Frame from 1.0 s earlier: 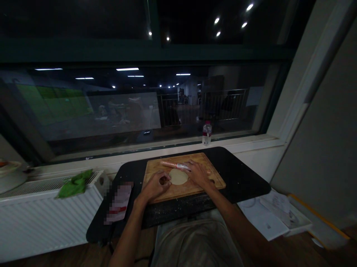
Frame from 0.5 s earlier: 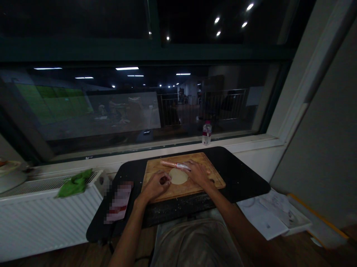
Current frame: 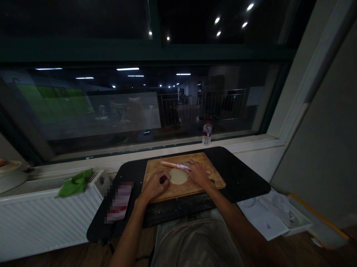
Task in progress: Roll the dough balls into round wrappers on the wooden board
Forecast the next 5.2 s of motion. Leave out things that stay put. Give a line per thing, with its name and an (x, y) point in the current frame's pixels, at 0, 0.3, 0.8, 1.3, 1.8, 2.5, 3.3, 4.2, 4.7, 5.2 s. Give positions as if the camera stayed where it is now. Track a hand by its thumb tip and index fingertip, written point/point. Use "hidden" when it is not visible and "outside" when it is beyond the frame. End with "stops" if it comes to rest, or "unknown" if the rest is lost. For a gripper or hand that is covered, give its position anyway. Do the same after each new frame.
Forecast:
wooden rolling pin with red and white label: (177, 166) (177, 166) (178, 166) (178, 166) (178, 166) (178, 166) (180, 170) (180, 175) (180, 179) (181, 181)
left hand: (167, 180)/(169, 180) (169, 181)/(170, 182) (169, 181)/(171, 182) (171, 182)/(170, 183) (171, 181)/(171, 182) (159, 171)/(152, 171) (167, 168)/(168, 168) (167, 175)/(170, 173) (168, 177)/(170, 172) (169, 179)/(171, 172)
right hand: (183, 168)/(181, 163) (182, 168)/(181, 163) (182, 168)/(181, 164) (182, 168)/(181, 163) (183, 168)/(182, 163) (183, 168)/(182, 163) (189, 160)/(189, 161) (194, 166)/(194, 167) (197, 172)/(196, 166) (198, 177)/(196, 169)

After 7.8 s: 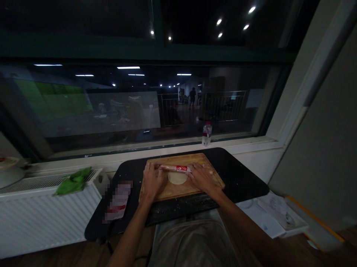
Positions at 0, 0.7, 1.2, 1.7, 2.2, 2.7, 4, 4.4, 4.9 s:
wooden rolling pin with red and white label: (177, 168) (171, 166) (169, 168) (168, 168) (168, 167) (173, 166) (178, 171) (179, 173) (179, 178)
left hand: (160, 168)/(162, 165) (170, 179)/(172, 180) (168, 180)/(171, 184) (168, 183)/(172, 186) (170, 188)/(175, 187) (169, 185)/(174, 186) (166, 167)/(169, 160) (166, 169)/(168, 165) (166, 175)/(168, 171)
right hand: (187, 173)/(186, 166) (174, 182)/(177, 169) (170, 182)/(175, 168) (173, 181)/(175, 168) (177, 178)/(176, 171) (181, 174)/(180, 171) (188, 161)/(190, 160) (189, 165)/(188, 162) (191, 171)/(190, 166)

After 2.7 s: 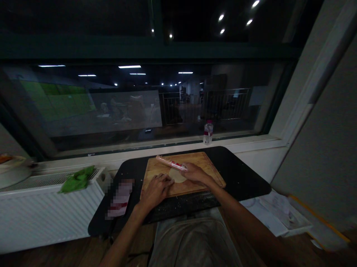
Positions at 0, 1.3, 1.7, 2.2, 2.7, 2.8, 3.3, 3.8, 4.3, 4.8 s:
wooden rolling pin with red and white label: (173, 165) (179, 170) (180, 172) (180, 177) (180, 179) (180, 181) (180, 184) (179, 175) (178, 171) (176, 169)
left hand: (170, 183)/(175, 184) (167, 165)/(170, 159) (167, 168)/(169, 164) (167, 174)/(169, 169) (168, 178)/(170, 171) (168, 179)/(169, 172) (169, 184)/(169, 175) (168, 171)/(168, 165) (167, 167)/(168, 162) (164, 164)/(165, 161)
right hand: (182, 172)/(181, 170) (189, 160)/(191, 159) (190, 164)/(189, 161) (192, 170)/(191, 165) (193, 176)/(190, 168) (194, 176)/(190, 169) (195, 182)/(191, 173) (189, 167)/(187, 161) (185, 159)/(184, 157) unknown

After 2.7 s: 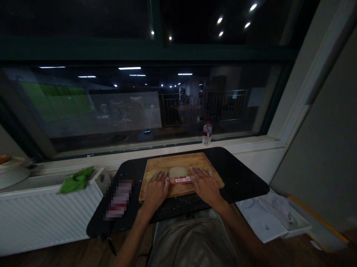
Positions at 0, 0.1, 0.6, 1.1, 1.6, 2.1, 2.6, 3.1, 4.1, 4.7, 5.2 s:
wooden rolling pin with red and white label: (179, 179) (179, 181) (179, 185) (178, 176) (177, 172) (175, 169) (176, 171) (176, 174) (177, 169) (178, 169) (179, 172)
left hand: (167, 179)/(169, 172) (167, 179)/(168, 172) (168, 185)/(168, 176) (167, 171)/(167, 166) (166, 167)/(167, 163) (163, 164)/(164, 162) (163, 166)/(165, 164) (164, 167)/(166, 163) (165, 167)/(166, 166) stops
right hand: (192, 176)/(189, 169) (192, 177)/(189, 170) (194, 183)/(189, 173) (188, 167)/(186, 162) (184, 160)/(183, 157) unknown

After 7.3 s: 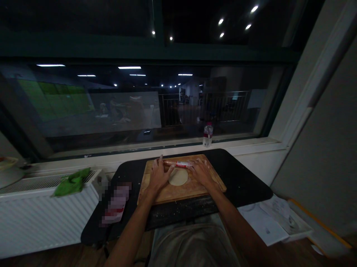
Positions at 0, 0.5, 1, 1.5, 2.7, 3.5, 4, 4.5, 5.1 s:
wooden rolling pin with red and white label: (178, 164) (181, 158) (180, 158) (179, 159) (178, 160) (178, 172) (178, 173) (178, 174) (179, 176)
left hand: (172, 164)/(163, 156) (181, 181)/(178, 169) (181, 185)/(181, 169) (180, 185)/(182, 170) (179, 178)/(179, 169) (160, 168)/(163, 165) unknown
right hand: (189, 166)/(187, 161) (191, 162)/(189, 157) (190, 162)/(189, 157) (190, 163)/(188, 158) (189, 163)/(187, 158) (195, 162)/(192, 162) (192, 166)/(186, 162) (190, 164)/(189, 161) (193, 170)/(192, 169)

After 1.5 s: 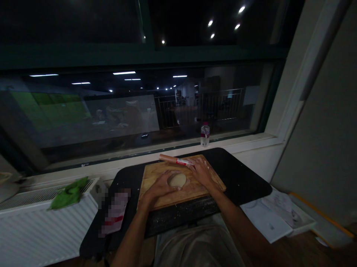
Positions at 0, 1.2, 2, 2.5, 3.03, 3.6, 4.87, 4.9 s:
wooden rolling pin with red and white label: (177, 161) (177, 162) (177, 174) (178, 175) (178, 176) (178, 179) (177, 175) (177, 175)
left hand: (180, 188)/(181, 172) (179, 180)/(178, 171) (160, 171)/(162, 168) unknown
right hand: (189, 164)/(186, 159) (188, 164)/(186, 160) (194, 163)/(191, 163) (191, 167)/(185, 164) (189, 166)/(188, 162) (192, 171)/(191, 170) unknown

